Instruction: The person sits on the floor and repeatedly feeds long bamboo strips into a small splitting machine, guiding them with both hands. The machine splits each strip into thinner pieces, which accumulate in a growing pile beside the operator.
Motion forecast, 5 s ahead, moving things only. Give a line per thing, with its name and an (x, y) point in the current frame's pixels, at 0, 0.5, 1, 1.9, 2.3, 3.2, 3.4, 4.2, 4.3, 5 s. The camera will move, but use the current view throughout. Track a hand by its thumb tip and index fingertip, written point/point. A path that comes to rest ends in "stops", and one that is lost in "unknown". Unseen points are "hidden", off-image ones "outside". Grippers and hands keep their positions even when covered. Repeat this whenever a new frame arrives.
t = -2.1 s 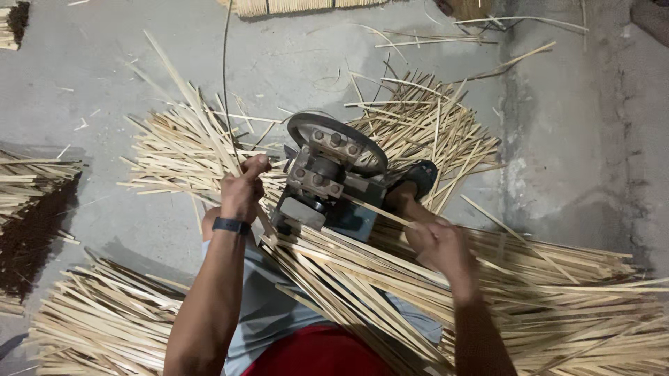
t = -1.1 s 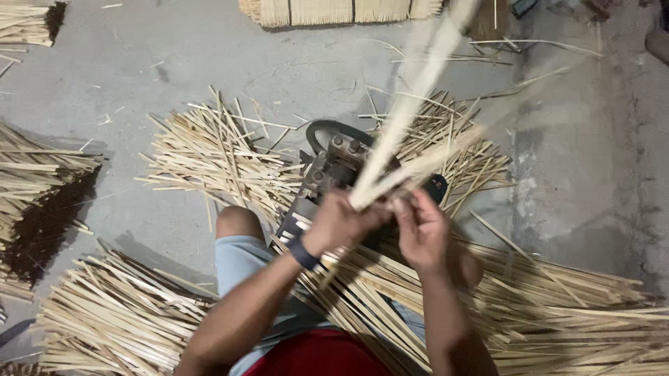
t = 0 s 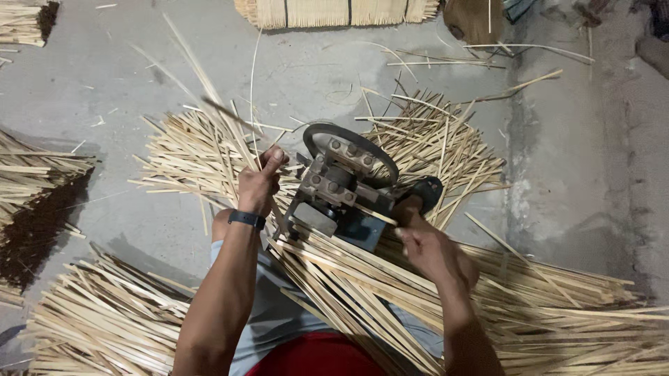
bunch of split bamboo strips: (225, 123) (170, 110) (175, 131) (184, 129) (205, 133) (214, 136) (223, 140) (303, 119) (403, 147) (214, 119)
bamboo strip: hidden (395, 257) (409, 235) (146, 87) hidden hidden hidden hidden hidden hidden
bamboo strip: hidden hidden hidden (406, 234) (380, 222) hidden hidden hidden hidden hidden
bamboo strip: hidden hidden hidden hidden hidden (410, 236) (388, 225) hidden hidden hidden
left hand: (278, 153)/(280, 155) (223, 113)/(229, 110) (225, 152)/(231, 146) (226, 139)/(237, 140) (240, 149)/(254, 158) (260, 157)/(264, 167) (273, 162)/(274, 165) (319, 169)/(325, 163) (370, 213)/(368, 215) (259, 147)/(267, 152)
right hand: (400, 238)/(401, 238) (429, 270)/(430, 269) (435, 251)/(438, 244) (446, 258)/(445, 256) (405, 249)/(410, 233) (460, 258)/(458, 257) (426, 245)/(426, 241) (402, 219)/(402, 197) (406, 205)/(402, 183) (447, 256)/(455, 261)

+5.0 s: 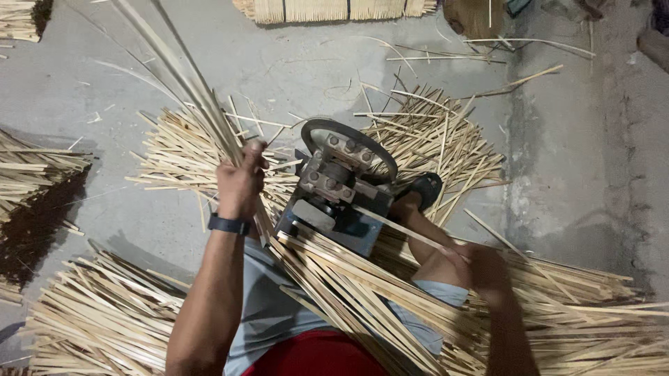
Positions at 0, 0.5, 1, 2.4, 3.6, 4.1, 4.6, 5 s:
bunch of split bamboo strips: (211, 115) (235, 128) (201, 107) (209, 120) (182, 92) (211, 125) (218, 131) (216, 135)
bamboo strip: (408, 232) (380, 217) (135, 68) hidden hidden hidden hidden hidden
bamboo strip: hidden hidden hidden hidden (398, 225) (380, 217) stops
left hand: (257, 144)/(265, 148) (280, 154)/(282, 157) (247, 130)/(259, 133) (262, 142)/(266, 149) (233, 126)/(250, 136) (256, 153)/(265, 160) (259, 158)/(266, 166) (256, 161)/(264, 169)
right hand: (446, 252)/(454, 257) (406, 232)/(407, 228) (395, 277)/(395, 273) (407, 268)/(407, 261) (437, 242)/(438, 239) (409, 233)/(413, 227) (407, 237)/(410, 230) (402, 228)/(404, 225)

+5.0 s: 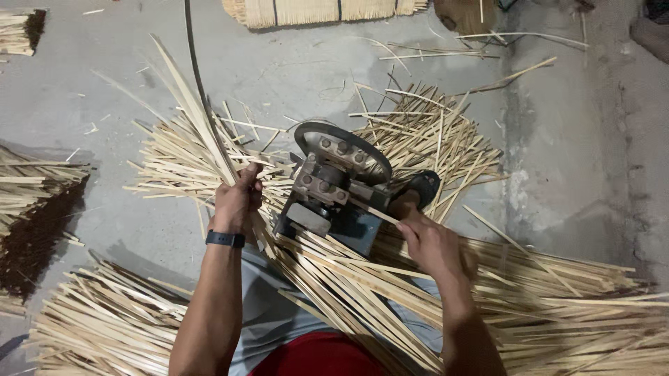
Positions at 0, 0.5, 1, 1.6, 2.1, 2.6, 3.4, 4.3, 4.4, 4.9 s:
bunch of split bamboo strips: (211, 141) (207, 154) (216, 138) (202, 135) (206, 140) (217, 135) (227, 108) (215, 130) (219, 133) (198, 121)
bamboo strip: hidden (417, 239) (370, 213) hidden hidden hidden hidden hidden hidden hidden
bamboo strip: hidden hidden hidden (375, 260) (393, 249) (377, 218) hidden hidden hidden hidden
left hand: (252, 165)/(260, 173) (247, 176)/(258, 182) (261, 161)/(263, 166) (233, 151)/(249, 153) (240, 153)/(255, 158) (263, 160)/(262, 158) (266, 129)/(267, 132) (259, 148)/(265, 163) (263, 152)/(266, 163) (239, 146)/(251, 147)
right hand: (401, 227)/(403, 224) (436, 259)/(437, 257) (382, 221)/(382, 213) (403, 274)/(403, 271) (421, 269)/(422, 264) (403, 239)/(401, 225) (392, 224)/(396, 206) (399, 233)/(400, 226) (399, 232)/(398, 224) (414, 265)/(411, 262)

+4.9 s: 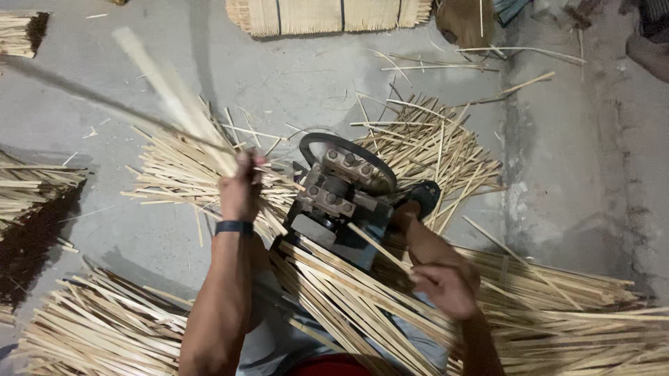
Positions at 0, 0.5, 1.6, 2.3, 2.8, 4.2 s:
bunch of split bamboo strips: (201, 127) (218, 139) (220, 146) (221, 139) (178, 129) (201, 148)
bamboo strip: (392, 257) (379, 228) hidden hidden hidden hidden
bamboo strip: hidden hidden (408, 250) (216, 136) hidden hidden
left hand: (241, 153)/(254, 154) (263, 159)/(265, 174) (252, 161)/(257, 165) (270, 162)/(276, 167) (235, 145)/(244, 144) (243, 164)/(257, 170)
right hand: (414, 276)/(412, 273) (395, 236)/(395, 231) (434, 275)/(435, 277) (401, 275)/(403, 271) (402, 274)/(405, 259) (399, 249)/(405, 243)

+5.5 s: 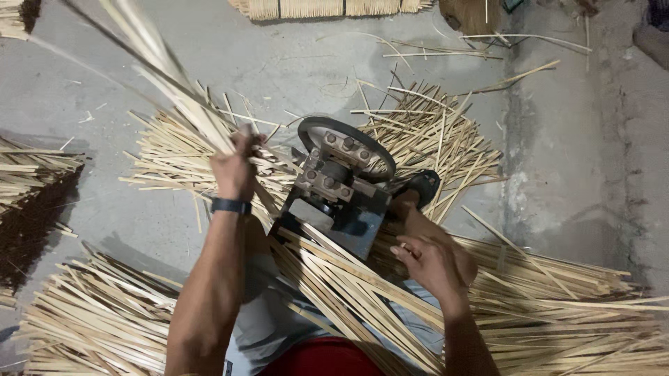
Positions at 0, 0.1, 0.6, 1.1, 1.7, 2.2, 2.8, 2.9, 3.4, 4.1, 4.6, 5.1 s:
bunch of split bamboo strips: (193, 104) (165, 98) (425, 160) (215, 120) (229, 133) (214, 142) (227, 127) (223, 125) (183, 154) (198, 143) (209, 142) (202, 141)
bamboo strip: hidden hidden (453, 201) (405, 225) hidden hidden hidden hidden hidden hidden hidden hidden
bamboo strip: hidden hidden hidden hidden (372, 274) (413, 237) (289, 168) (212, 120) (141, 79) hidden hidden hidden
bamboo strip: hidden hidden hidden hidden hidden hidden hidden hidden (371, 269) (393, 248) (386, 222) hidden
left hand: (247, 125)/(252, 134) (227, 107)/(233, 112) (386, 212)/(389, 205) (261, 141)/(262, 160) (270, 149)/(278, 163) (255, 151)/(261, 160) (274, 149)/(279, 152) (271, 148)/(277, 150) (216, 147)/(232, 145) (235, 148)/(249, 158) (252, 150)/(255, 161) (239, 153)/(249, 154)
right hand: (395, 251)/(397, 238) (395, 248)/(397, 233) (454, 200)/(440, 201) (437, 243)/(433, 236) (392, 286)/(394, 285) (471, 264)/(469, 263) (414, 255)/(414, 254) (396, 276)/(395, 274) (389, 286)/(392, 282) (448, 272)/(449, 267) (411, 245)/(412, 232) (434, 268)/(437, 273)

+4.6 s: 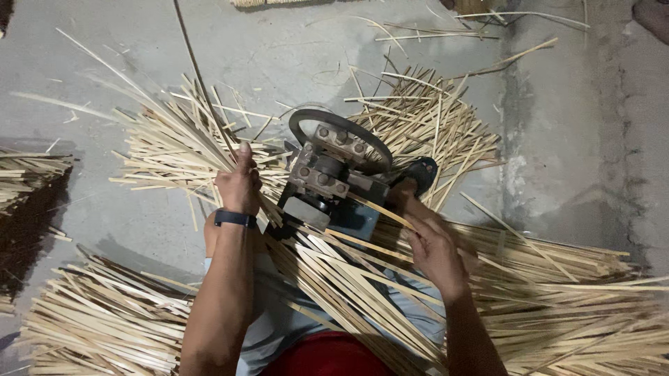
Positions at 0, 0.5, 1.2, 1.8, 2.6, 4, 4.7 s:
bunch of split bamboo strips: (199, 138) (192, 137) (202, 141) (200, 141) (202, 130) (207, 123) (217, 137)
bamboo strip: (376, 248) (386, 248) (394, 216) hidden hidden hidden hidden
bamboo strip: hidden hidden hidden (381, 252) (371, 204) hidden hidden
left hand: (244, 145)/(248, 156) (231, 149)/(242, 149) (237, 145)/(244, 159) (239, 145)/(245, 160) (256, 142)/(256, 146) (254, 138)/(260, 150) (260, 144)/(270, 162)
right hand: (411, 234)/(411, 221) (433, 256)/(436, 260) (418, 231)/(425, 227) (418, 265)/(418, 261) (408, 224)/(411, 223) (430, 233)/(430, 227) (408, 276)/(403, 278)

